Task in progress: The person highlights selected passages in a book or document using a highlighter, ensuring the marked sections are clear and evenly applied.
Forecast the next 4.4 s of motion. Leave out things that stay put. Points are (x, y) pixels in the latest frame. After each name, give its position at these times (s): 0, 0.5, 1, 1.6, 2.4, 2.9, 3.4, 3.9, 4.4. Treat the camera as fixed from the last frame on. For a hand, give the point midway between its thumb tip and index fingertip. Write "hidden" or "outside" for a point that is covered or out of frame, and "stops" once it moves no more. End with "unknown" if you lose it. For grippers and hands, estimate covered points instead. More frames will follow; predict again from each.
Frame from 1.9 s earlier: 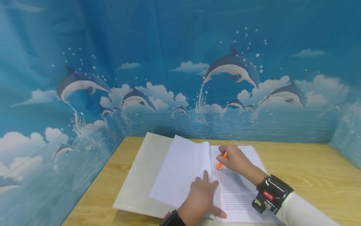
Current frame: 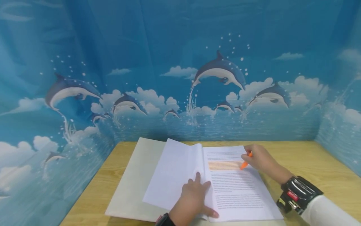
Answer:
orange highlighter: (246, 161) (246, 160) (218, 163) (214, 164) (222, 162) (223, 183) (221, 184) (230, 184) (241, 183)
right hand: (247, 157) (244, 156) (217, 159) (214, 160) (221, 160) (222, 179) (223, 181) (232, 180) (242, 179)

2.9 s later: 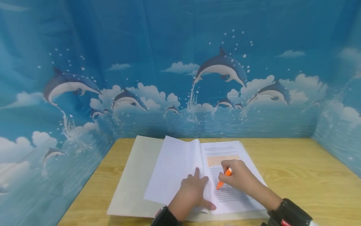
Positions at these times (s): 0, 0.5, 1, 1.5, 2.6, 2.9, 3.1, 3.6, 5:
orange highlighter: (224, 180) (222, 180) (231, 180) (242, 179) (265, 178) (261, 174) (241, 176) (224, 183) (261, 181)
right hand: (224, 175) (225, 177) (233, 177) (243, 176) (265, 175) (259, 172) (243, 174) (227, 180) (260, 177)

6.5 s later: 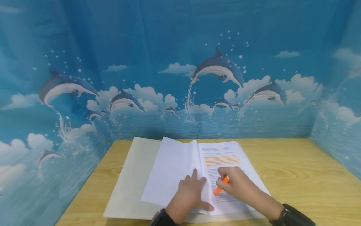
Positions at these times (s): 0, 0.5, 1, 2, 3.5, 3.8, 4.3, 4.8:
orange highlighter: (222, 186) (226, 185) (236, 184) (259, 182) (221, 187) (224, 187) (236, 185) (249, 185)
right hand: (224, 183) (227, 181) (238, 181) (259, 178) (223, 184) (227, 183) (237, 182) (250, 181)

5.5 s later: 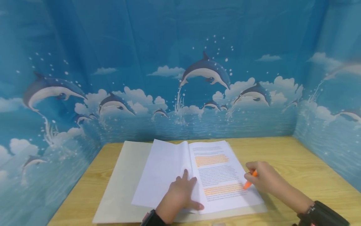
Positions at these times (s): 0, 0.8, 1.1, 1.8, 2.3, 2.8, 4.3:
orange highlighter: (251, 180) (213, 186) (212, 187) (220, 185) (232, 185) (245, 183) (211, 191)
right hand: (250, 176) (215, 183) (213, 183) (223, 182) (235, 181) (247, 179) (214, 188)

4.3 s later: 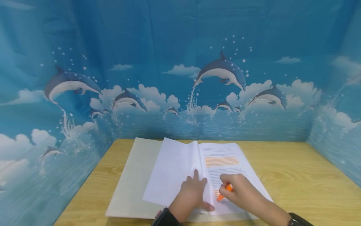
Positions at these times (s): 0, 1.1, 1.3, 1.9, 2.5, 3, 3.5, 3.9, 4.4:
orange highlighter: (225, 193) (244, 190) (248, 189) (263, 188) (267, 186) (230, 192) (226, 191) (229, 191) (237, 191)
right hand: (227, 190) (247, 186) (251, 186) (264, 185) (266, 183) (233, 188) (229, 188) (233, 188) (241, 187)

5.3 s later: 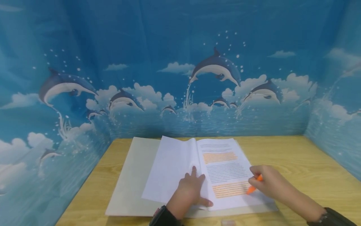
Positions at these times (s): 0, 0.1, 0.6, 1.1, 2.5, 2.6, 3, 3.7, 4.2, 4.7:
orange highlighter: (255, 185) (257, 184) (264, 183) (263, 185) (247, 154) (246, 155) (246, 156) (241, 153) (235, 159) (234, 161)
clear plastic highlighter cap: (228, 223) (228, 223) (228, 223) (228, 223) hidden hidden (229, 220) (207, 161) (208, 164) (209, 165)
right hand: (255, 181) (257, 181) (264, 180) (262, 180) (248, 152) (247, 153) (247, 153) (240, 152) (232, 160) (231, 161)

